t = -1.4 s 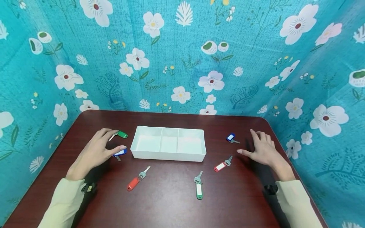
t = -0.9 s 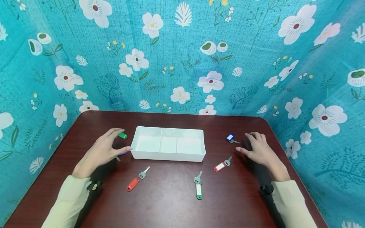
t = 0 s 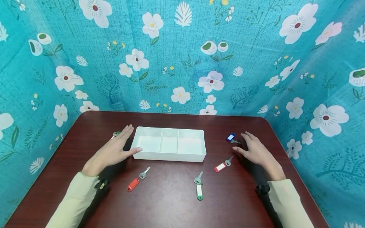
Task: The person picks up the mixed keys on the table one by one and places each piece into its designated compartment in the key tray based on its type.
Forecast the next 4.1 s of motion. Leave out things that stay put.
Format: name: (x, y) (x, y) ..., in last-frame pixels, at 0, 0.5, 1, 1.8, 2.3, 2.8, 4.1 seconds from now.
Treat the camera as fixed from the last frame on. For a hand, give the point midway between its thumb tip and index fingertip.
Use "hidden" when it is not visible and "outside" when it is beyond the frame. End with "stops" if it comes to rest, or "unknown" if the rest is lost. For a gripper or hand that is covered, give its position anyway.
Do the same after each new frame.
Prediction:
left hand: (139, 138) (142, 140) (145, 140) (146, 142) unknown

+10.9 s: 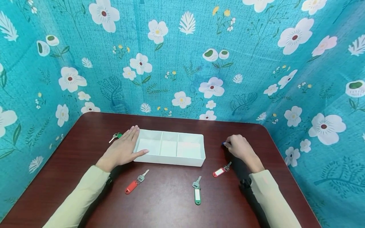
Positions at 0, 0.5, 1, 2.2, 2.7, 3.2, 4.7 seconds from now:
key with blue tag: (225, 144) (221, 143) (221, 144) (218, 143) (217, 141) (214, 139) (197, 135)
right hand: (229, 145) (228, 143) (227, 142) (224, 141) (223, 139) (220, 136) (201, 133)

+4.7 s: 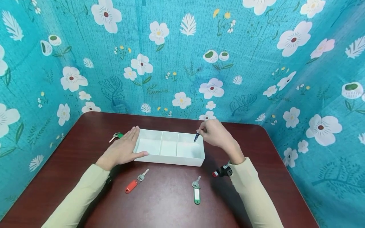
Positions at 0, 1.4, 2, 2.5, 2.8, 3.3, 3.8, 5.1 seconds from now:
key with blue tag: (197, 136) (190, 135) (187, 136) (184, 138) (184, 139) (182, 139) (183, 139) (184, 144)
right hand: (201, 134) (194, 133) (191, 134) (189, 136) (189, 137) (189, 135) (188, 135) (187, 137)

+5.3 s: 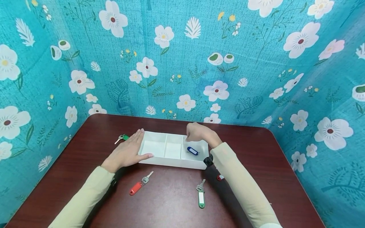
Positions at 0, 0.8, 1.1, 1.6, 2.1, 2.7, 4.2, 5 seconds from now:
right hand: (192, 142) (192, 141) (193, 140) (195, 142) (198, 139) (201, 143) (206, 148) (211, 151)

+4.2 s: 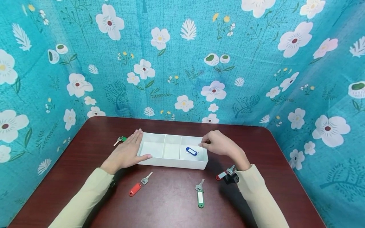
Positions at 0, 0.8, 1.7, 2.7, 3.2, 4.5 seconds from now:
right hand: (204, 148) (208, 150) (214, 155) (217, 159) (223, 161) (227, 166)

